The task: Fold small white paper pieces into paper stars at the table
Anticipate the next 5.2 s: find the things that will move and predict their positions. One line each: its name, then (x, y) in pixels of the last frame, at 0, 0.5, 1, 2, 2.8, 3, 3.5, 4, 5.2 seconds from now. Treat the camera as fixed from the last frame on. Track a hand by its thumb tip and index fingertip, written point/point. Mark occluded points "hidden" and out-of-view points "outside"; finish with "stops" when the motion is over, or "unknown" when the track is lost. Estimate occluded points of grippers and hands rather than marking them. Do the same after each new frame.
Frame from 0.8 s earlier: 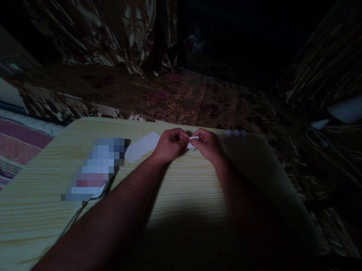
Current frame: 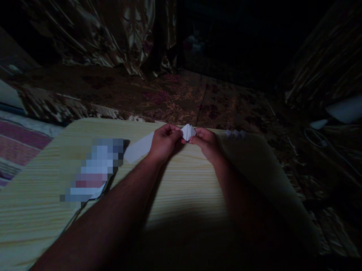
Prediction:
left hand: (184, 132)/(181, 132) (187, 136)/(186, 133) (190, 139)/(189, 134) (188, 137)/(185, 138) (189, 136)/(186, 138) (189, 135)/(186, 138) (188, 134)/(187, 136) (188, 133)/(186, 136) (189, 137)/(184, 134)

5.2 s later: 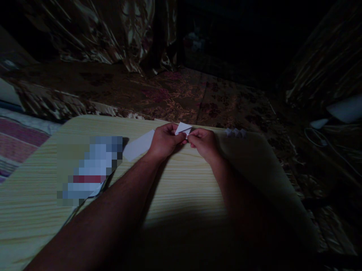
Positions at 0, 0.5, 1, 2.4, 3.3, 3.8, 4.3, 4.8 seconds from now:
small folded white paper: (184, 130) (183, 130) (184, 131) (185, 131) (186, 133) (188, 132) (191, 131) (191, 130)
left hand: (189, 135)/(184, 131) (188, 136)/(184, 130) (189, 137)/(184, 131) (191, 142)/(185, 129) (193, 143)/(186, 131) (192, 142)/(186, 131) (190, 138)/(186, 137) (189, 136)/(185, 139)

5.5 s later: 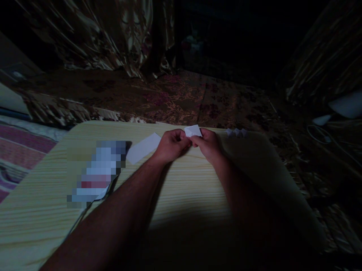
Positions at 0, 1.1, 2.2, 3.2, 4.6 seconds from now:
small folded white paper: (193, 132) (192, 131) (192, 131) (189, 131) (183, 128)
left hand: (192, 140)/(187, 142) (192, 139)/(186, 143) (192, 139)/(186, 143) (185, 133)/(185, 134) (183, 130)/(178, 131)

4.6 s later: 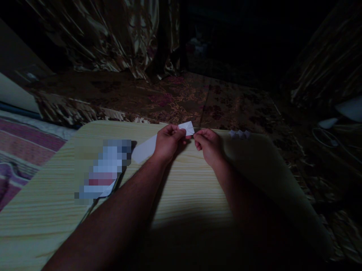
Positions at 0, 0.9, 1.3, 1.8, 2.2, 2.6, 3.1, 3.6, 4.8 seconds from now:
left hand: (187, 131)/(182, 132) (191, 136)/(187, 133) (195, 139)/(190, 135) (193, 137)/(191, 138) (192, 137)/(191, 139) (191, 138)/(191, 139) (193, 136)/(191, 139) (194, 135)/(193, 138) (191, 132)/(187, 135)

